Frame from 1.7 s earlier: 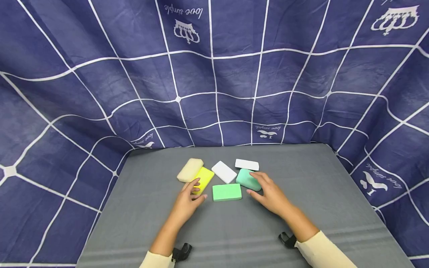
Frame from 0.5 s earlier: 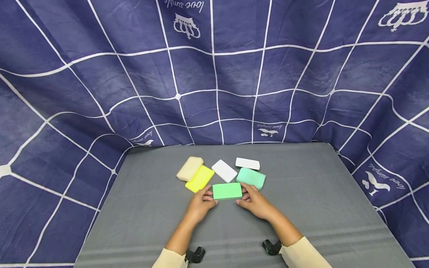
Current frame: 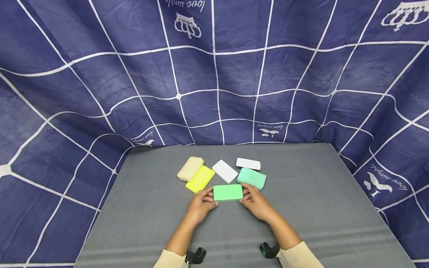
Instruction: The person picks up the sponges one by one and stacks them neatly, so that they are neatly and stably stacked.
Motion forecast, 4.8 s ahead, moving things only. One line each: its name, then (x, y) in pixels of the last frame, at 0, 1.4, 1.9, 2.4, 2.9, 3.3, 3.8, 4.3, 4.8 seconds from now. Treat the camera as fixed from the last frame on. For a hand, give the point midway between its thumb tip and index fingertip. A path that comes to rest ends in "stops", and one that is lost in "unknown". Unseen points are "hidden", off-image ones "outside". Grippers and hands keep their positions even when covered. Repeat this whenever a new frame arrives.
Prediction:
right hand: (239, 195) (246, 184) (256, 172) (259, 167) stops

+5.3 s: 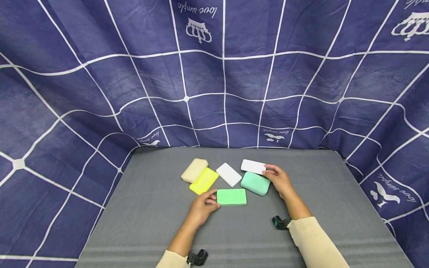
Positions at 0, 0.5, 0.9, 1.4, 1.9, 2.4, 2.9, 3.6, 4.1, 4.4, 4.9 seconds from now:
white rectangular sponge: (253, 167) (255, 165) (252, 166) (247, 171) (241, 181) (235, 189) (232, 194) stops
right hand: (263, 170) (265, 168) (263, 170) (258, 175) (251, 184) (246, 192) (242, 197) stops

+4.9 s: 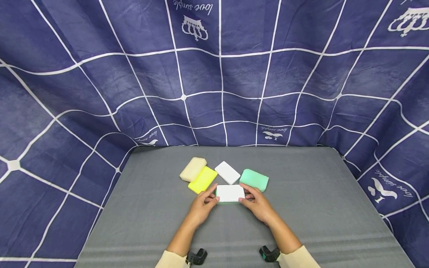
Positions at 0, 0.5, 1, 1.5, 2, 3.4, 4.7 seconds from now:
right hand: (238, 194) (238, 195) (243, 192) (257, 186) (266, 184) stops

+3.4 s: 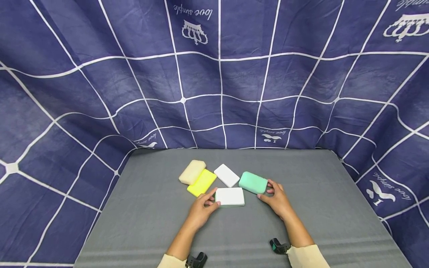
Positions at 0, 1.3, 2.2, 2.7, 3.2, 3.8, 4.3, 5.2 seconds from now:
white rectangular sponge: (230, 197) (230, 196) (230, 196) (230, 197) (229, 196) (229, 196) (229, 197) (217, 197)
mint sponge with dark teal scouring pad: (253, 182) (255, 182) (258, 183) (258, 186) (253, 186) (250, 186) (244, 187) (233, 193)
right hand: (263, 189) (264, 188) (269, 182) (266, 181) (259, 182) (253, 182) (246, 184) (237, 192)

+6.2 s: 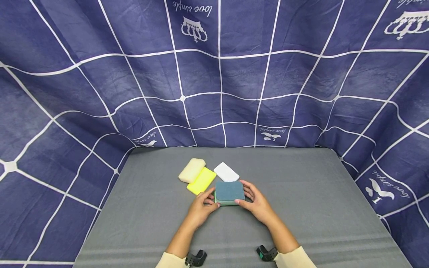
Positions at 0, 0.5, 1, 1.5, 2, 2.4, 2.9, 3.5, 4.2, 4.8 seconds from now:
white rectangular sponge: (227, 173) (227, 173) (227, 173) (227, 173) (227, 173) (227, 173) (227, 173) (227, 173) (228, 165) (229, 163)
right hand: (236, 192) (236, 192) (236, 192) (236, 192) (236, 194) (236, 194) (240, 183) (241, 173) (236, 171) (235, 169)

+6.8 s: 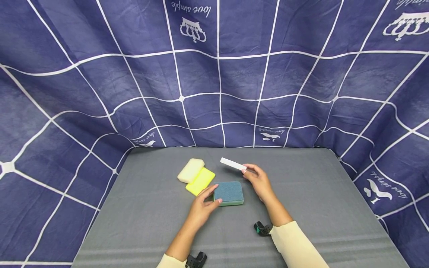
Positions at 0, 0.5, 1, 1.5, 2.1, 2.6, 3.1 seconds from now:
mint sponge with dark teal scouring pad: (229, 192) (229, 192) (229, 194) (229, 198) (230, 201) stops
white rectangular sponge: (233, 165) (233, 167) (232, 177) (230, 185) (230, 190) stops
right hand: (241, 169) (242, 173) (243, 180) (241, 187) (239, 192) (239, 188) (236, 190)

